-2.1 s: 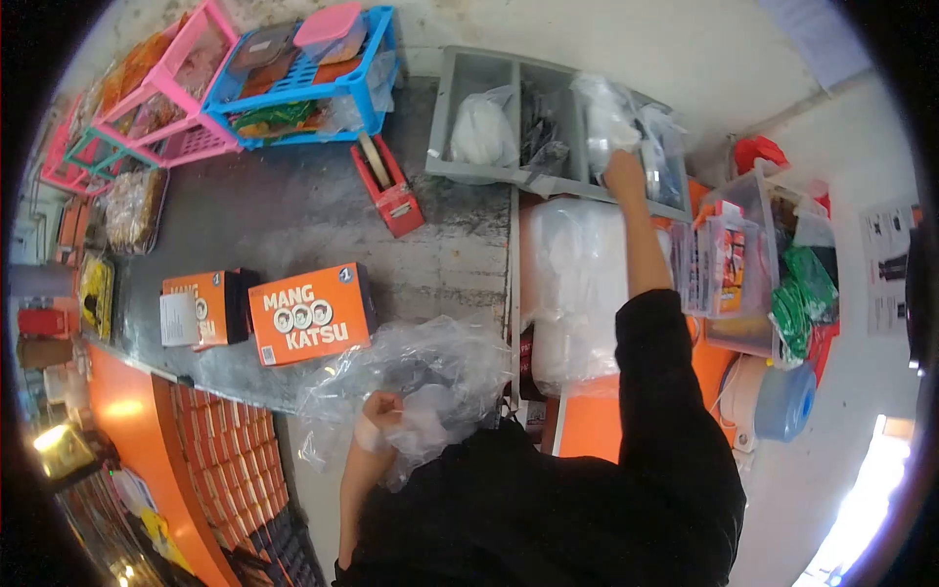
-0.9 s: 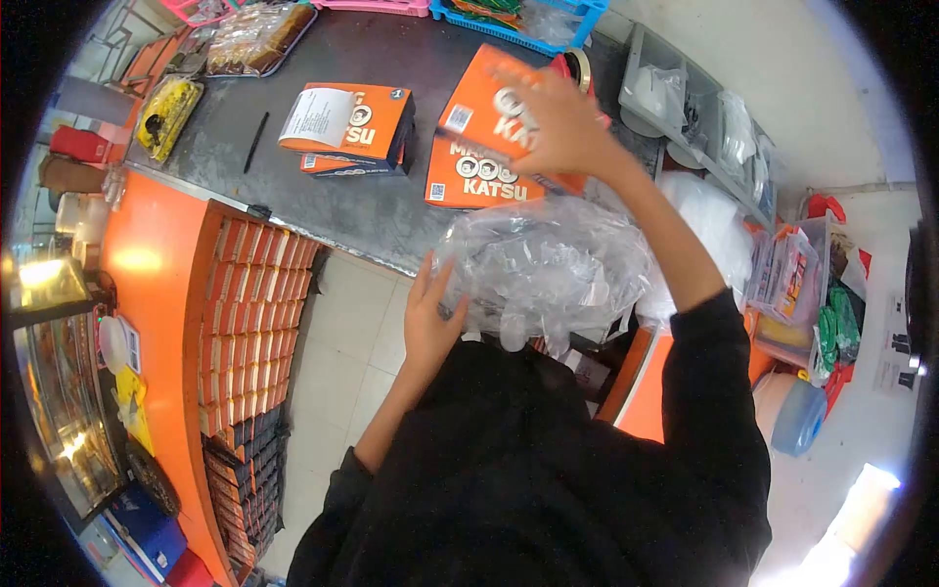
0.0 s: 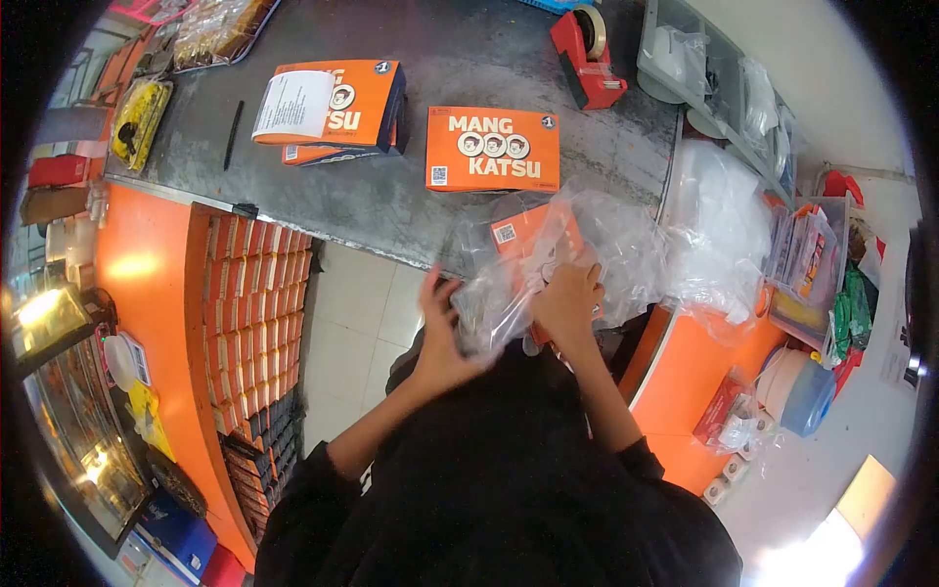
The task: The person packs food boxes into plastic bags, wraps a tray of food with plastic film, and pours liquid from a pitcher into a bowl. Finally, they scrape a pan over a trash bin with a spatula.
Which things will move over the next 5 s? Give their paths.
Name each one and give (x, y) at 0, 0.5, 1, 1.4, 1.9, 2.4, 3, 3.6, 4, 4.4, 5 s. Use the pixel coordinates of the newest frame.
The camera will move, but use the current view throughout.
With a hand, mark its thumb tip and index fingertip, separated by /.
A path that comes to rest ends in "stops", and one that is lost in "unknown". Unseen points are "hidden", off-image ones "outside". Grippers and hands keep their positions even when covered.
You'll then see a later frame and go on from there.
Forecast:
clear plastic carrier bag: (558, 271) (545, 271) (573, 272) (575, 266) (595, 273) (513, 279) (531, 281) (547, 299) (477, 277) (514, 270) (617, 284)
orange Mang Katsu box: (540, 261) (528, 274) (528, 274) (528, 274) (541, 271) (502, 278) (499, 280) hidden hidden hidden hidden
orange Mang Katsu box: (493, 148) (493, 148) (548, 96) (575, 264) (617, 240) (594, 256) (597, 256) (597, 256) (597, 256) (597, 256) hidden
orange Mang Katsu box with receipt: (330, 103) (330, 103) (330, 103) (330, 103) (330, 103) (330, 103) (411, 119) (512, 255) (502, 264) stops
orange Mang Katsu box: (337, 153) (337, 153) (337, 153) (337, 153) (337, 153) (337, 153) (337, 153) (337, 153) (337, 153) (390, 87) (606, 264)
left hand: (500, 347)/(481, 294) (467, 334)/(429, 274) (479, 299)/(508, 257) (465, 283)/(505, 230) (529, 300)/(567, 246) (446, 288)/(454, 229) (468, 307)/(452, 262) (558, 404)/(578, 331) (440, 381)/(460, 366) (492, 393)/(513, 394) (643, 387)/(683, 351)
right hand: (529, 284)/(563, 233) (525, 235)/(524, 183) (553, 152)/(536, 58) (578, 317)/(597, 233) (598, 262)/(650, 206) (520, 226)/(537, 153) (453, 200)/(374, 122) (486, 321)/(500, 259) (386, 168)/(342, 96) (453, 146)/(389, 58) (620, 345)/(656, 291)

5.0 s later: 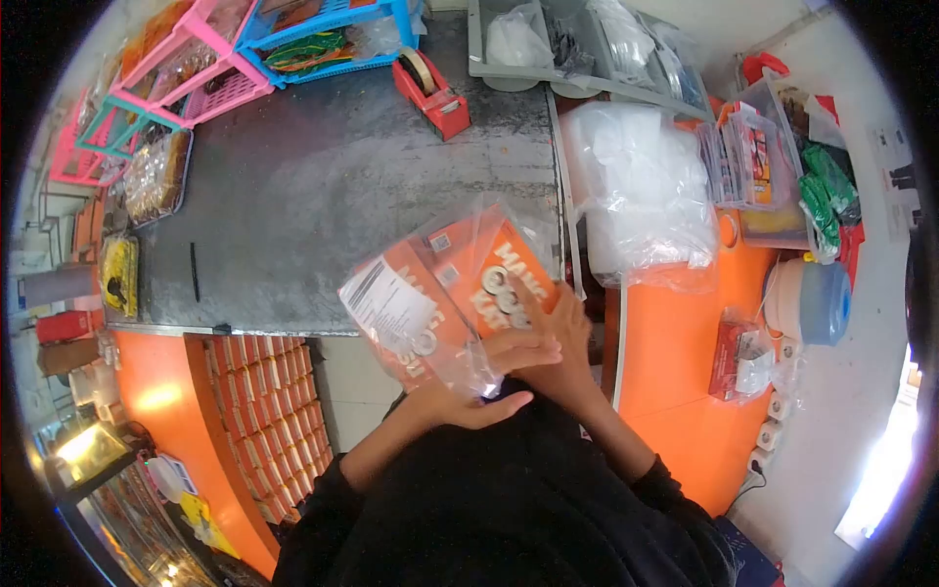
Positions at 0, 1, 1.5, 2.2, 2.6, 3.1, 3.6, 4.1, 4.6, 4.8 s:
clear plastic carrier bag: (448, 301) (482, 301) (381, 428) (429, 309) (441, 266) (445, 307) (397, 280) (289, 242) (312, 223) (365, 249)
orange Mang Katsu box with receipt: (396, 316) (405, 322) (383, 367) (390, 306) (393, 303) (384, 319) (388, 298) (281, 289) (335, 214) (343, 206)
orange Mang Katsu box: (496, 276) (501, 276) (410, 424) (471, 277) (470, 280) (463, 271) (454, 256) (299, 211) (256, 251) (370, 288)
left hand: (526, 386)/(551, 337) (545, 327)/(544, 289) (245, 504)/(237, 469) (456, 319)/(448, 296) (422, 307)/(414, 285) (422, 339)/(425, 247) (432, 291)/(443, 251) (279, 207)/(291, 191) (292, 235)/(285, 217) (358, 242)/(362, 228)
right hand: (518, 348)/(528, 285) (642, 357)/(629, 337) (711, 208)/(691, 159) (454, 269)/(449, 244) (476, 340)/(462, 261) (442, 353)/(422, 328) (342, 292)/(327, 273) (368, 221)/(368, 145) (378, 257)/(356, 214) (370, 181)/(335, 183)

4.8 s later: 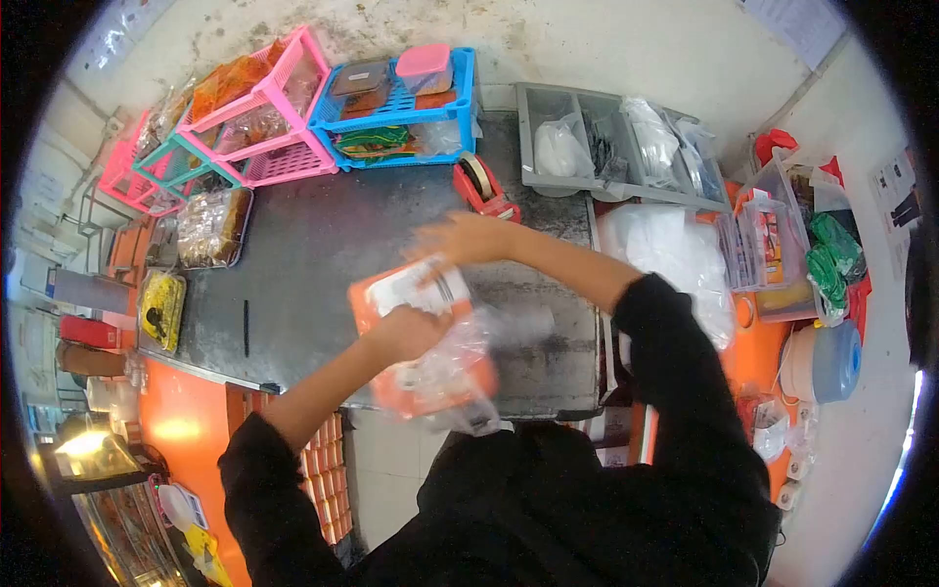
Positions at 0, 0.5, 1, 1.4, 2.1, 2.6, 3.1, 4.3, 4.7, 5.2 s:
clear plastic carrier bag: (433, 340) (465, 323) (458, 311) (459, 320) (459, 307) (454, 295) (436, 303) (451, 301) (472, 319) (664, 483)
orange Mang Katsu box with receipt: (411, 298) (411, 333) (412, 333) (408, 342) (412, 355) (412, 355) (412, 355) (428, 351) (454, 378) (644, 476)
orange Mang Katsu box: (437, 374) (475, 270) (477, 271) (475, 291) (487, 297) (487, 297) (487, 297) (487, 293) (522, 329) (696, 499)
thin white zip tie: hidden hidden (579, 132) (598, 203) (449, 310) (452, 306) (455, 302) hidden hidden hidden
left hand: (427, 334)/(430, 321) (449, 307)/(454, 293) (438, 305)/(435, 301) (439, 333)/(440, 311) (440, 304)/(445, 282) (436, 317)/(437, 299) (436, 308)/(424, 289) (452, 326)/(446, 305) (461, 319)/(458, 293) (691, 510)/(699, 495)
right hand: (441, 282)/(411, 280) (559, 143)/(560, 141) (572, 138)/(577, 135) (597, 225)/(595, 224) (449, 324)/(451, 318) (448, 321)/(451, 315) (455, 306)/(455, 308) (462, 333)/(472, 315) (545, 402)/(562, 384) (643, 534)/(669, 521)

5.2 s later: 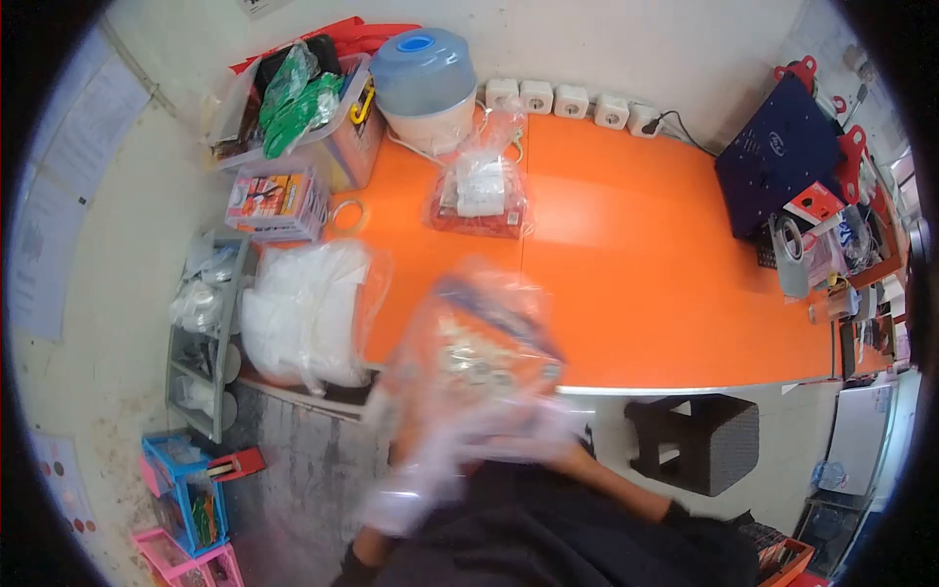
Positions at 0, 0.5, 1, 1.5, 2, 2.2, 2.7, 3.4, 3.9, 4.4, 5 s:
clear plastic carrier bag: (469, 382) (603, 260) (610, 213) (606, 194) stops
orange Mang Katsu box with receipt: (424, 432) (560, 249) (572, 201) (575, 189) (575, 189) (575, 189) (575, 189) (575, 189) (575, 189) (575, 189) hidden
orange Mang Katsu box: (481, 360) (625, 245) (637, 216) (638, 195) (638, 195) (638, 195) (638, 195) (638, 195) (638, 195) (638, 195) hidden
left hand: (435, 426)/(427, 403) (635, 289)/(635, 235) (635, 257)/(647, 194) (671, 427)/(689, 408) (590, 477)/(596, 470) (583, 441)/(590, 433) (433, 204)/(425, 202) (432, 197)/(435, 191) (435, 197)/(436, 192) (483, 248)/(457, 242) (690, 514)/(690, 506)
right hand: (501, 442)/(512, 391) (624, 284)/(641, 281) (655, 462)/(650, 454) (607, 579)/(604, 576) (626, 573)/(624, 568) (620, 559)/(619, 554) (601, 510)/(601, 503) (602, 516)/(603, 508) (599, 503)/(597, 499) (594, 520)/(598, 514) (598, 584)/(594, 581)

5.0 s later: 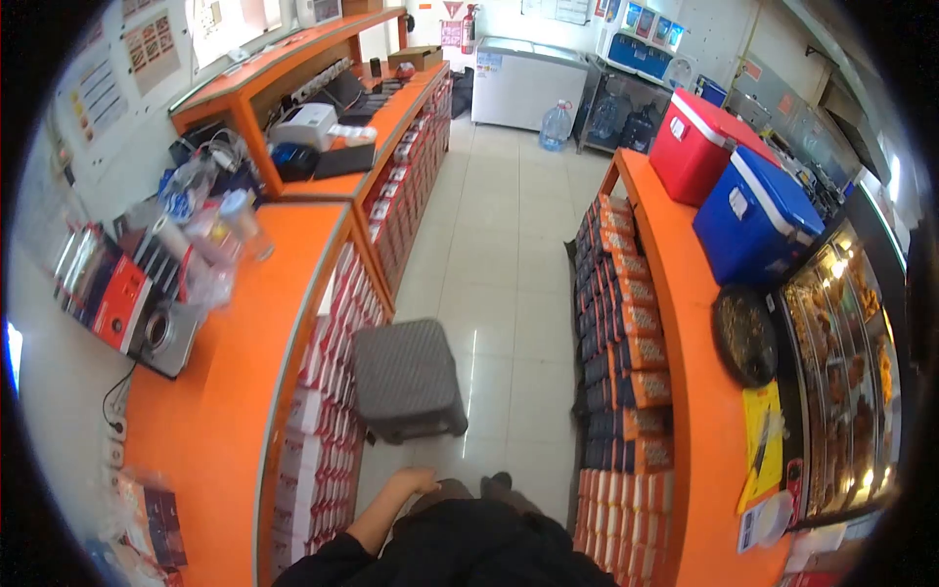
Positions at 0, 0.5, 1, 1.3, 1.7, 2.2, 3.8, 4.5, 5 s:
left hand: (437, 484)/(435, 474) (466, 289)/(460, 288) (541, 133)/(543, 133) (493, 161)/(488, 166) (544, 101)/(544, 102) (628, 113)/(627, 117) (827, 268)/(827, 271) (847, 358)/(845, 360) (876, 450)/(875, 455)
right hand: (560, 536)/(557, 537) (595, 319)/(593, 319) (574, 211)/(573, 218) (573, 136)/(571, 136) (600, 154)/(600, 155) (663, 126)/(663, 128) (778, 241)/(776, 243) (851, 371)/(851, 374) (870, 449)/(871, 452)

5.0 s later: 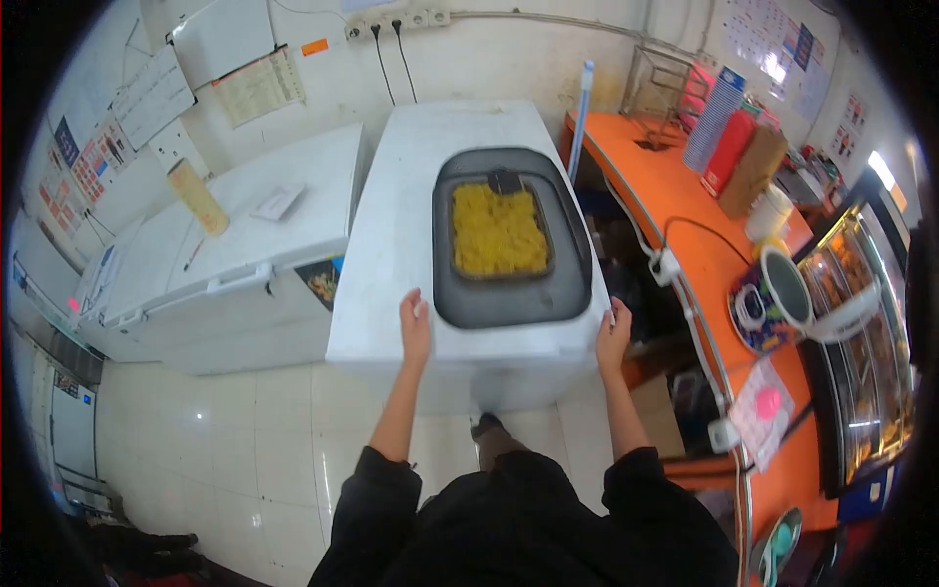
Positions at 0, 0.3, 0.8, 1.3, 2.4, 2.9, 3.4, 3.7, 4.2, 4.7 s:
black mesh food cover: (509, 238) (506, 218) (477, 132) (463, 140) stops
metal tray of yellow food: (499, 230) (499, 230) (499, 230) (499, 230) (499, 230) (499, 230) (443, 236) stops
roll of plastic film: (198, 198) (198, 198) (198, 198) (198, 198) (198, 198) (200, 190) (218, 271) (378, 348) (466, 332) (467, 335)
left hand: (421, 302)/(417, 291) (440, 259)/(432, 253) (412, 135)/(405, 138) (444, 241)/(452, 256) (277, 166)/(270, 164) (198, 158)/(187, 157) (165, 187)/(159, 191) (303, 244)/(303, 262) (370, 299)/(373, 299) (385, 334)/(376, 324)
right hand: (610, 313)/(614, 301) (597, 260)/(586, 259) (553, 135)/(547, 130) (524, 156)/(520, 160) (515, 198)/(499, 206) (511, 302)/(514, 308) (446, 277)/(451, 273) (498, 290)/(479, 300) (542, 302)/(544, 295) (470, 308)/(468, 287)

